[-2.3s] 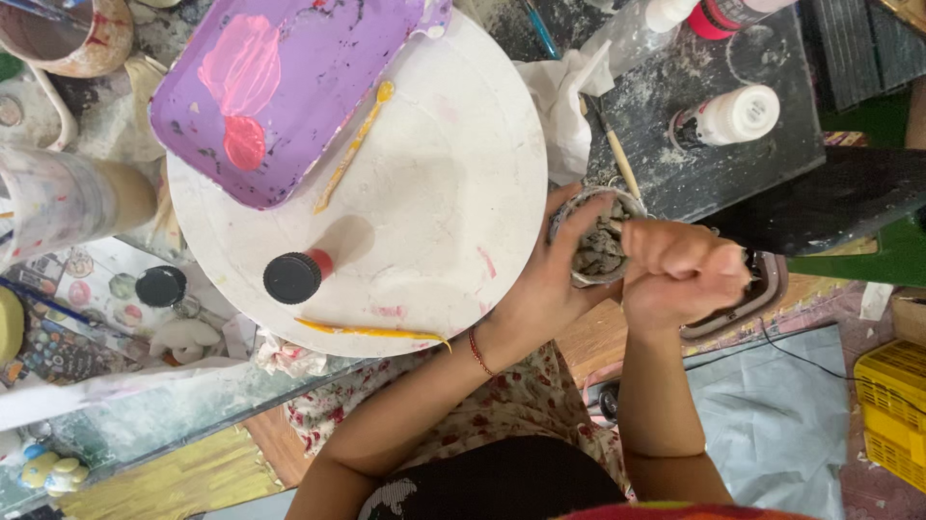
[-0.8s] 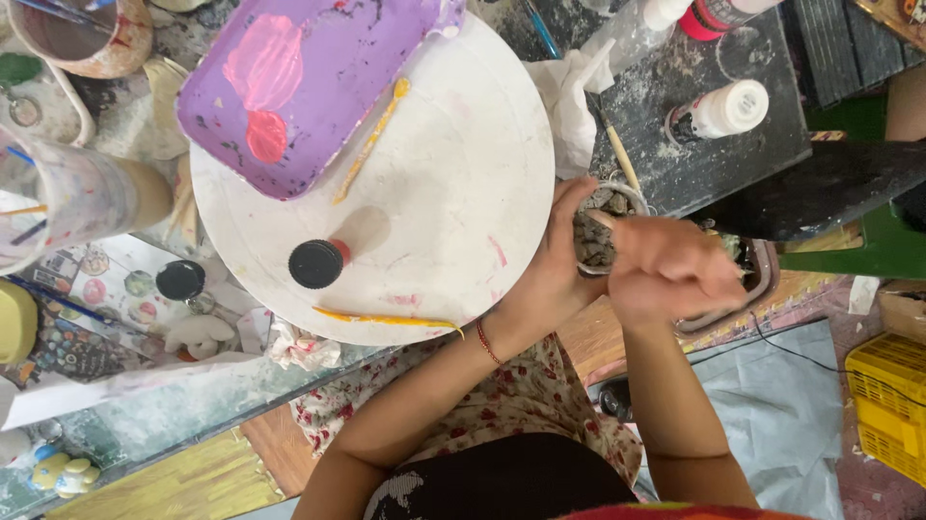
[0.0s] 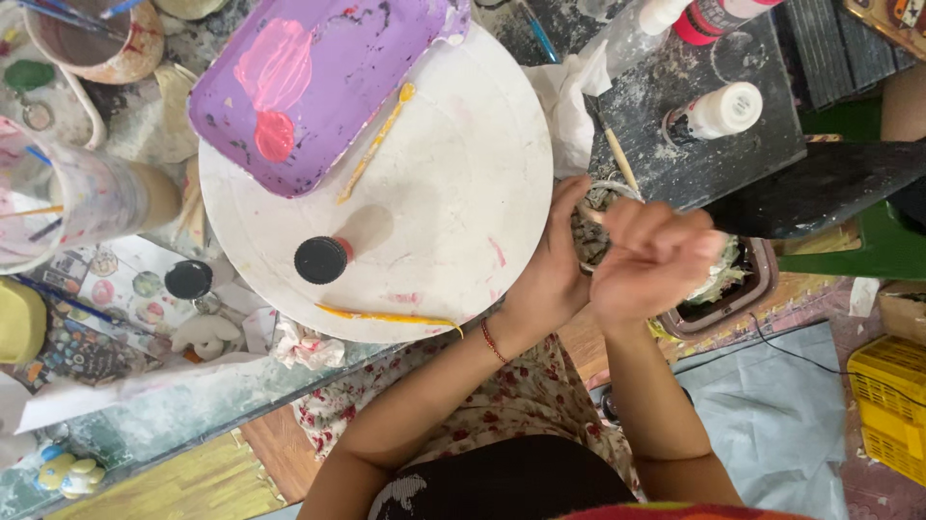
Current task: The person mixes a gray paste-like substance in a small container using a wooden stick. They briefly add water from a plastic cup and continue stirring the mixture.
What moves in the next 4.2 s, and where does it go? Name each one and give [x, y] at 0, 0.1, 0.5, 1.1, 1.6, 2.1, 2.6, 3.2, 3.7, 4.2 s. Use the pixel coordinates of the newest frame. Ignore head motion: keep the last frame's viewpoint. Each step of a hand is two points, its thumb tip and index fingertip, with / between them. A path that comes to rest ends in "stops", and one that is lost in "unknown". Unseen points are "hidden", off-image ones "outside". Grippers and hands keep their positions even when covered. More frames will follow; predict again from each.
small clear cup of gray paste: [600, 228] [604, 224] [616, 218] [611, 234] [604, 238] [606, 239] [609, 238] [609, 241] stops
flat wooden stirring stick: [596, 217] [621, 220] [604, 222] [634, 236] [602, 218] [622, 217] [609, 199] [612, 267] [634, 261] [624, 260]
left hand: [589, 257]/[579, 176] [612, 273]/[575, 176] [585, 248]/[579, 174] [623, 287]/[592, 180] [621, 286]/[591, 181] [625, 286]/[593, 181] [622, 283]/[595, 183] [620, 292]/[595, 189] [626, 295]/[594, 192] [628, 298]/[602, 189]
right hand: [714, 249]/[663, 257] [767, 269]/[701, 271] [678, 259]/[646, 264] [750, 332]/[693, 328] [690, 242]/[679, 262] [675, 277]/[661, 288] [720, 129]/[705, 188] [604, 358]/[620, 365] [676, 334]/[685, 344] [662, 305]/[668, 322]

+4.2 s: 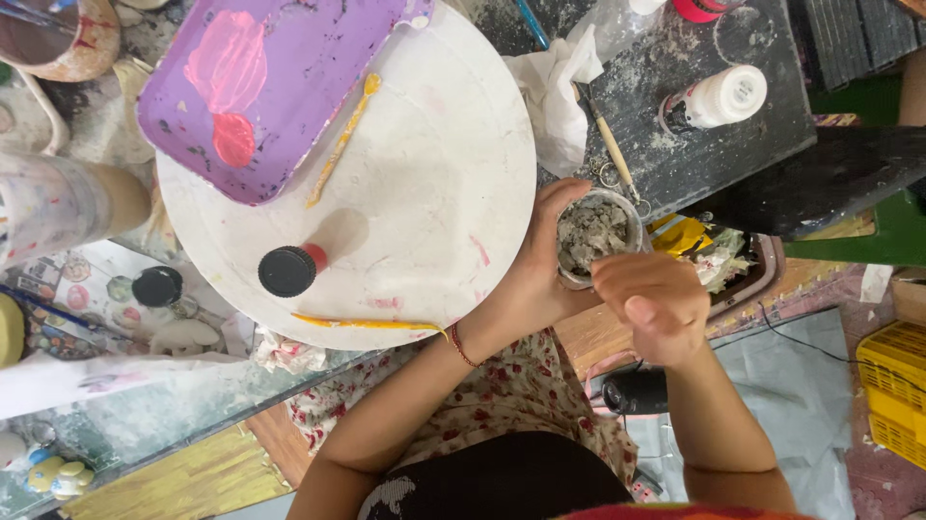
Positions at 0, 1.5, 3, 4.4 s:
flat wooden stirring stick: [605, 256] [626, 291] [629, 272] [614, 271]
right hand: [642, 304]/[652, 319] [683, 381]/[680, 381] [736, 317]/[680, 307] [639, 266]/[653, 274]

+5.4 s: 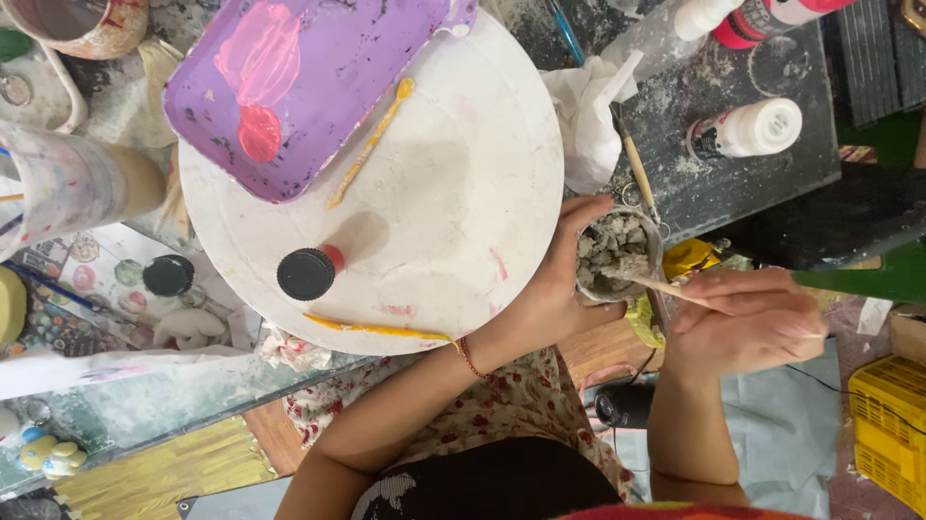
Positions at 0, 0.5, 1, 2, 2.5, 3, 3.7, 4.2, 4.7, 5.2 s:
flat wooden stirring stick: [677, 293] [649, 292] [647, 284] [613, 287] [657, 287] [617, 284] [647, 304] [636, 311] [660, 280] [638, 294]
right hand: [763, 312]/[746, 285] [753, 305]/[693, 302] [733, 279]/[723, 275] [659, 351]/[638, 316] [718, 299]/[715, 288] [678, 308]/[634, 302] [715, 345]/[671, 315] [637, 283]/[613, 282] [756, 407]/[693, 330] [713, 377]/[672, 331]

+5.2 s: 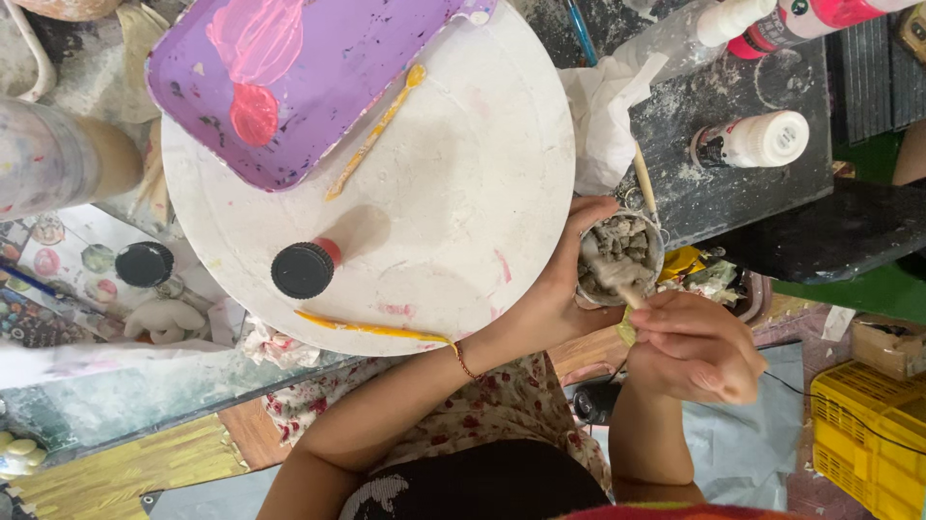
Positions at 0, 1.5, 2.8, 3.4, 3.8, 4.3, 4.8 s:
flat wooden stirring stick: [634, 299] [645, 292] [682, 278] [658, 285] [663, 274] [661, 285] [687, 301]
right hand: [709, 384]/[665, 336] [728, 392]/[667, 342] [725, 243]/[670, 287] [735, 321]/[680, 309] [714, 251]/[652, 273] [744, 349]/[700, 306] [791, 383]/[756, 337]

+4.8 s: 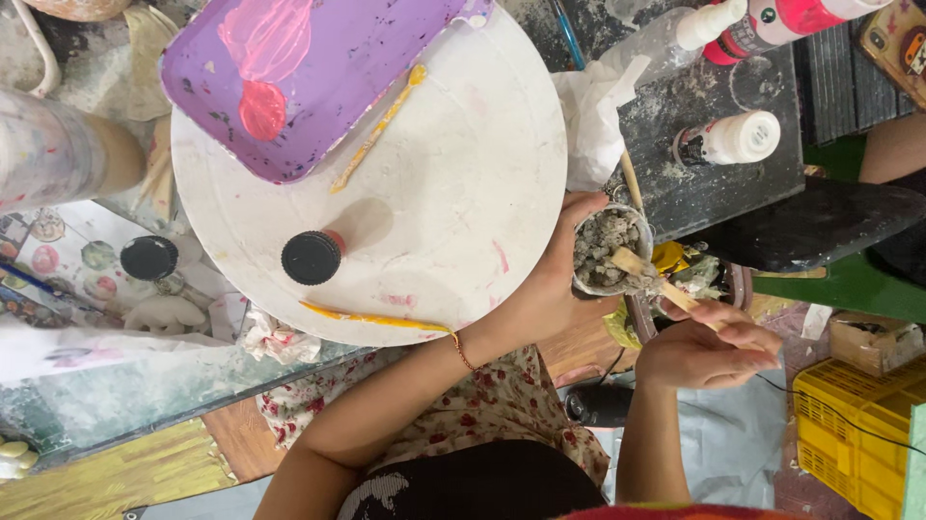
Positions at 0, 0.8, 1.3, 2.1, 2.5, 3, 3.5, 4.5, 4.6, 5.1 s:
flat wooden stirring stick: [674, 295] [695, 296] [662, 284] [692, 277] [656, 290] [635, 274] [643, 277] [703, 292] [699, 295] [707, 257]
left hand: [619, 294]/[598, 197] [626, 280]/[598, 194] [621, 294]/[601, 193] [626, 294]/[596, 194] [624, 288]/[601, 193] [622, 285]/[595, 190] [619, 285]/[599, 189] [622, 316]/[621, 291] [626, 316]/[615, 295] [619, 290]/[587, 210]
right hand: [772, 369]/[738, 328] [811, 366]/[763, 331] [765, 291]/[718, 288] [791, 318]/[742, 293] [689, 313]/[680, 303] [627, 281]/[643, 262] [641, 278]/[657, 272] [783, 290]/[768, 289] [782, 298]/[761, 291] [694, 272]/[698, 255]

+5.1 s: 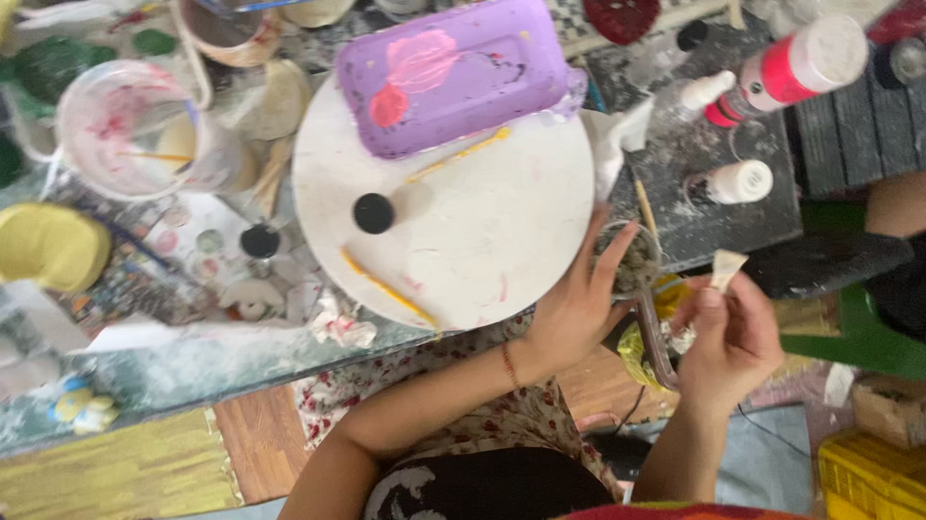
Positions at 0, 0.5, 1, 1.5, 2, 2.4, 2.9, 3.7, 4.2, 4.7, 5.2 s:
small clear cup of gray paste: [625, 260] [502, 389] [77, 496] [167, 409] [160, 409] stops
flat wooden stirring stick: [719, 282] [577, 291] [194, 372] [131, 335] [51, 365] [44, 387] [33, 418] stops
left hand: [642, 305]/[625, 225] [513, 443]/[462, 370] [152, 497]/outside [215, 427]/[59, 428] [125, 453]/[48, 453] outside outside outside outside outside [78, 395]/outside
right hand: [708, 294]/[712, 280] [587, 305]/[581, 278] [257, 366]/[226, 343] [216, 346]/[183, 303] [147, 347]/[85, 315] outside outside outside outside outside [134, 226]/[110, 147]

